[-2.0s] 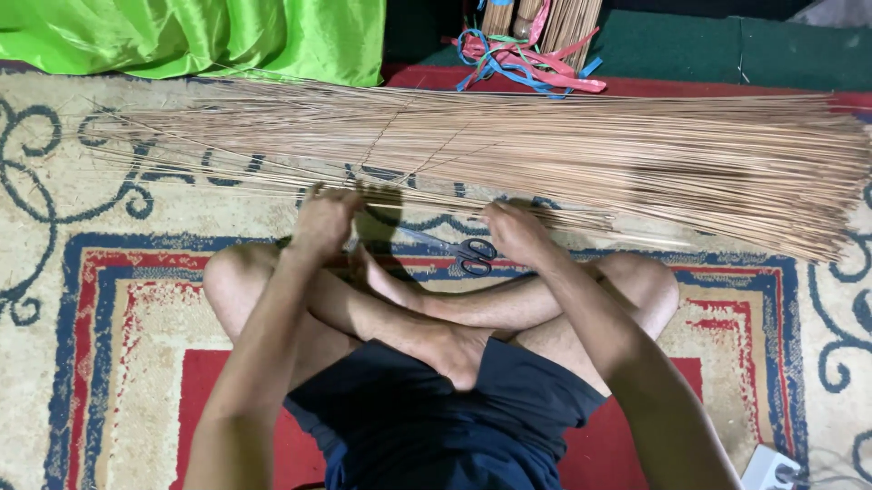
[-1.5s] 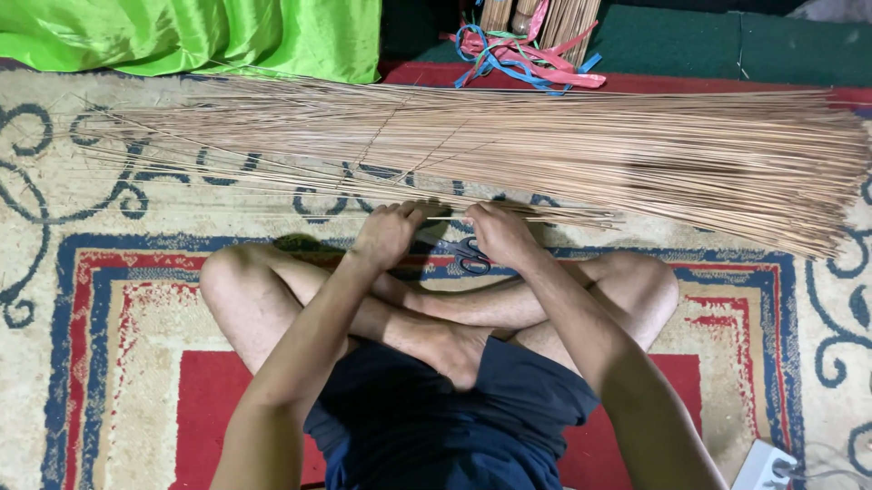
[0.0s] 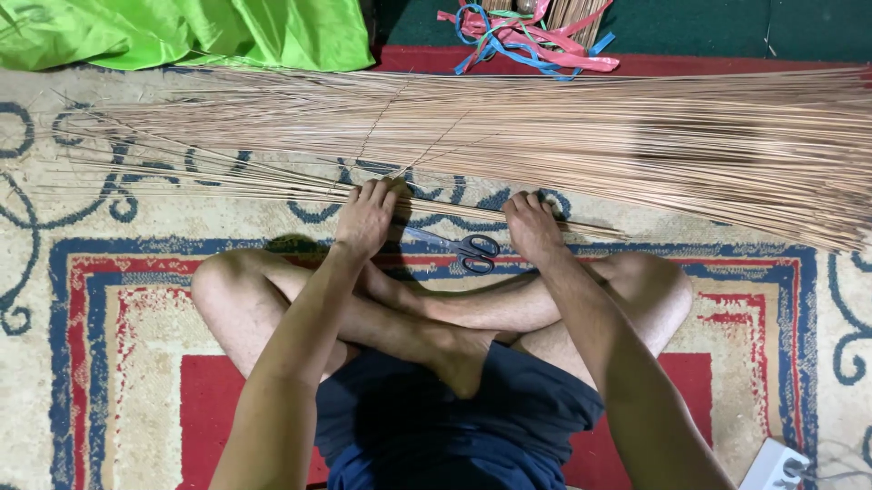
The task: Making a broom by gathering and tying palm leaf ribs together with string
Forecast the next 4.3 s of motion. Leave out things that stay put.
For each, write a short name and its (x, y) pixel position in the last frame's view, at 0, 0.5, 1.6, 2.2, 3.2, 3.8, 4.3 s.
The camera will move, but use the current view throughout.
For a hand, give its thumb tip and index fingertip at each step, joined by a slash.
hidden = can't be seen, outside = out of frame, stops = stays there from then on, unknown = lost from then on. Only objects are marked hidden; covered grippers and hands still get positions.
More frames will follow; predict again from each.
small bundle of palm ribs: (381, 200) (372, 215) (367, 223) (367, 221) (361, 236) (329, 220) (329, 220)
black-handled scissors: (458, 246) (458, 246) (458, 246) (446, 270) stops
left hand: (382, 215)/(393, 195) (383, 221)/(387, 211) (387, 226)/(388, 220) (385, 224)/(387, 214) (347, 199)/(329, 189) (367, 186)/(369, 189) (365, 202)/(369, 202)
right hand: (513, 228)/(512, 210) (508, 234)/(507, 218) (473, 238)/(473, 226) (448, 283)/(449, 267) (495, 240)/(493, 232) (461, 189)/(454, 173) (441, 192)/(437, 177)

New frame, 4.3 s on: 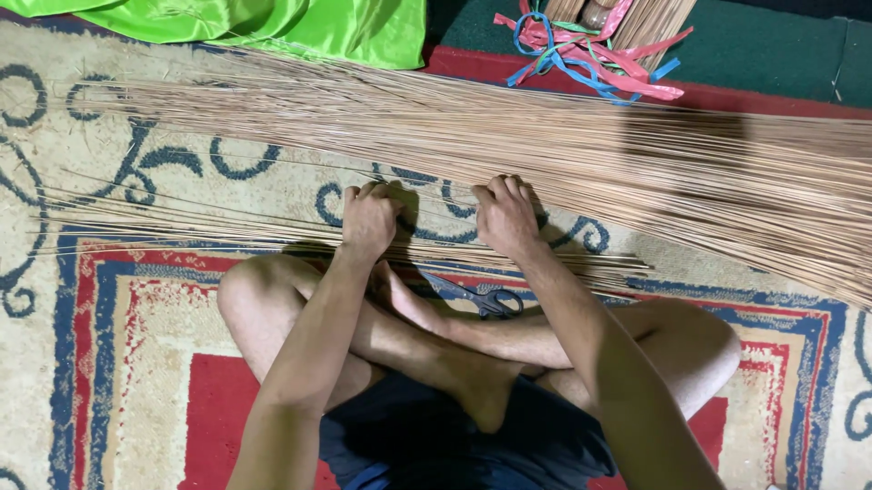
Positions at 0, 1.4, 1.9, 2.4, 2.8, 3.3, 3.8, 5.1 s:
left hand: (396, 210)/(399, 211) (410, 220)/(408, 212) (431, 228)/(437, 200) (426, 233)/(431, 209) (425, 224)/(434, 195) (430, 215)/(429, 209) (436, 211)/(435, 211) (381, 209)/(380, 180)
right hand: (480, 211)/(477, 195) (483, 210)/(485, 204) (493, 197)/(493, 192) (489, 202)/(491, 205) (504, 210)/(505, 200) (475, 236)/(494, 220) (476, 220)/(479, 212) (494, 231)/(499, 207)

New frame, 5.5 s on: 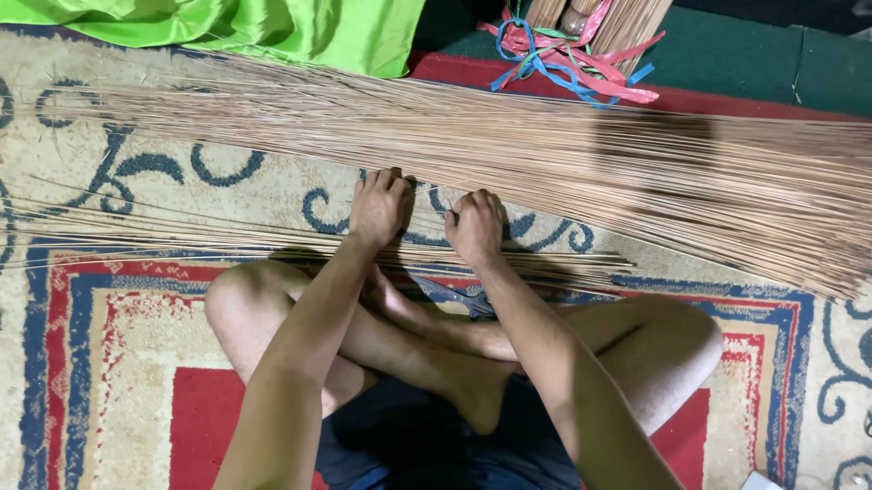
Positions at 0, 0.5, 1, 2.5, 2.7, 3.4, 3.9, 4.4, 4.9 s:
short palm rib piece: hidden hidden hidden (408, 172) (404, 170) (389, 203) (391, 203) (398, 211) hidden
short palm rib piece: hidden hidden hidden (435, 163) (427, 164) (403, 196) (405, 196) (412, 207) hidden
left hand: (406, 202)/(404, 192) (409, 197)/(398, 195) (432, 220)/(425, 217) (441, 208)/(420, 197) (437, 195)/(458, 194) (428, 215)/(439, 205) (430, 215)/(439, 208) (436, 219)/(435, 205) (424, 231)/(439, 212)
right hand: (449, 216)/(457, 210) (467, 216)/(472, 213) (505, 215)/(504, 203) (458, 216)/(458, 216) (453, 218)/(448, 216) (504, 200)/(481, 201) (478, 213)/(479, 202) (447, 227)/(440, 221) (458, 226)/(458, 216)

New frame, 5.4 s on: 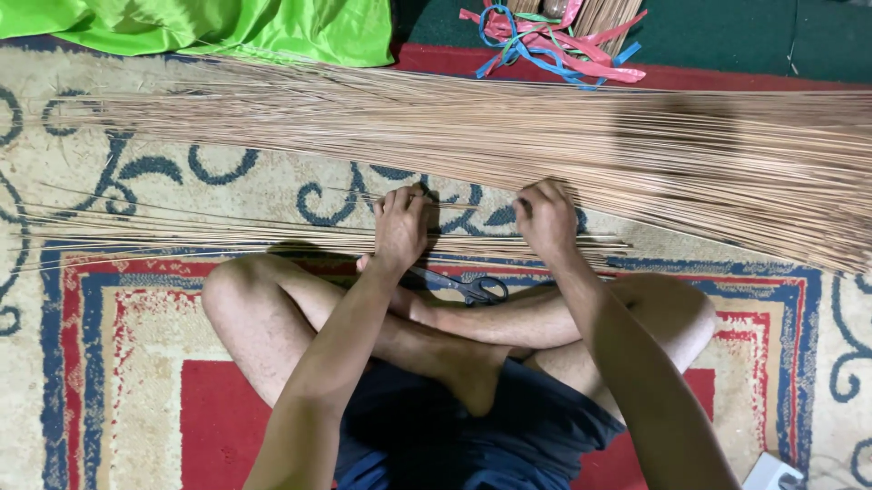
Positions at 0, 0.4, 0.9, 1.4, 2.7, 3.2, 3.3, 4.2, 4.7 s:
single long palm rib: hidden hidden hidden (459, 188) hidden (449, 167) (439, 185) (399, 201) (369, 205)
left hand: (424, 218)/(427, 206) (427, 217)/(428, 209) (428, 219)/(430, 212) (466, 208)/(467, 194) (423, 126)/(434, 116) (440, 174)/(447, 170) (463, 186)/(478, 179) (386, 201)/(386, 203) (391, 212)/(395, 210)
right hand: (515, 206)/(518, 197) (517, 162)/(516, 161) (536, 153)/(530, 155) (484, 201)/(482, 198) (546, 142)/(545, 136) (535, 175)/(534, 173) (512, 184)/(510, 184) (604, 230)/(599, 232) (606, 225)/(606, 227)

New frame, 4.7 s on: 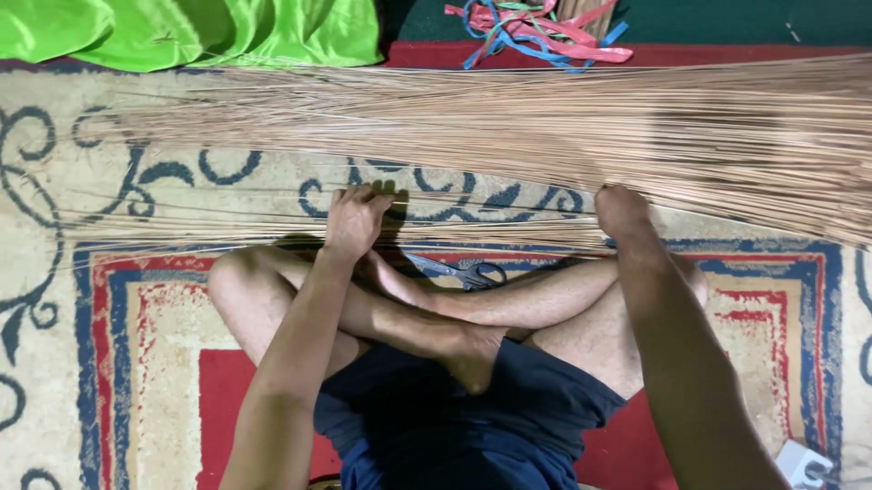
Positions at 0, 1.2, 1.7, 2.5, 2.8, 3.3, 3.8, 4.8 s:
single long palm rib: (368, 199) (325, 167) (327, 165) (360, 216) (359, 219) (360, 221) (358, 217) hidden
left hand: (388, 204)/(392, 202) (367, 182)/(364, 183) (383, 176)/(377, 177) (378, 221)/(382, 219) (379, 233)/(378, 228) (381, 229)/(379, 226) (390, 224)/(392, 218) (395, 220)/(393, 220)
right hand: (605, 210)/(606, 212) (618, 181)/(623, 180) (634, 176)/(635, 178) (603, 229)/(599, 230) (609, 231)/(605, 237) (608, 231)/(604, 233) (594, 229)/(592, 231) (499, 154)/(501, 154)

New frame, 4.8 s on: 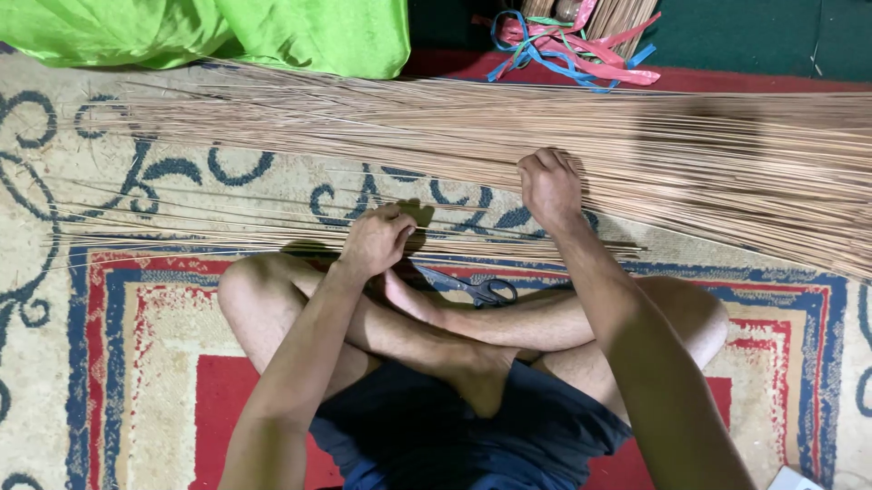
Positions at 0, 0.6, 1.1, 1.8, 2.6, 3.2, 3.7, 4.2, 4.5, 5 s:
a few long palm ribs: hidden hidden (449, 181) (400, 193) (400, 190) (382, 180) (365, 188) (354, 188) (348, 185) (328, 177)
left hand: (411, 231)/(408, 231) (419, 224)/(415, 223) (412, 201)/(426, 195) (379, 209)/(390, 199) (380, 199)/(389, 194) (420, 195)/(407, 195) (438, 211)/(424, 213) (442, 213)/(431, 213) (436, 210)/(423, 211) (465, 219)/(457, 217)
right hand: (519, 170)/(521, 170) (525, 174)/(523, 171) (525, 193)/(522, 193) (581, 219)/(573, 215) (604, 226)/(587, 230) (624, 210)/(622, 212) (630, 193)/(626, 222) (610, 210)/(611, 230) (665, 192)/(622, 209) (572, 236)/(566, 236)

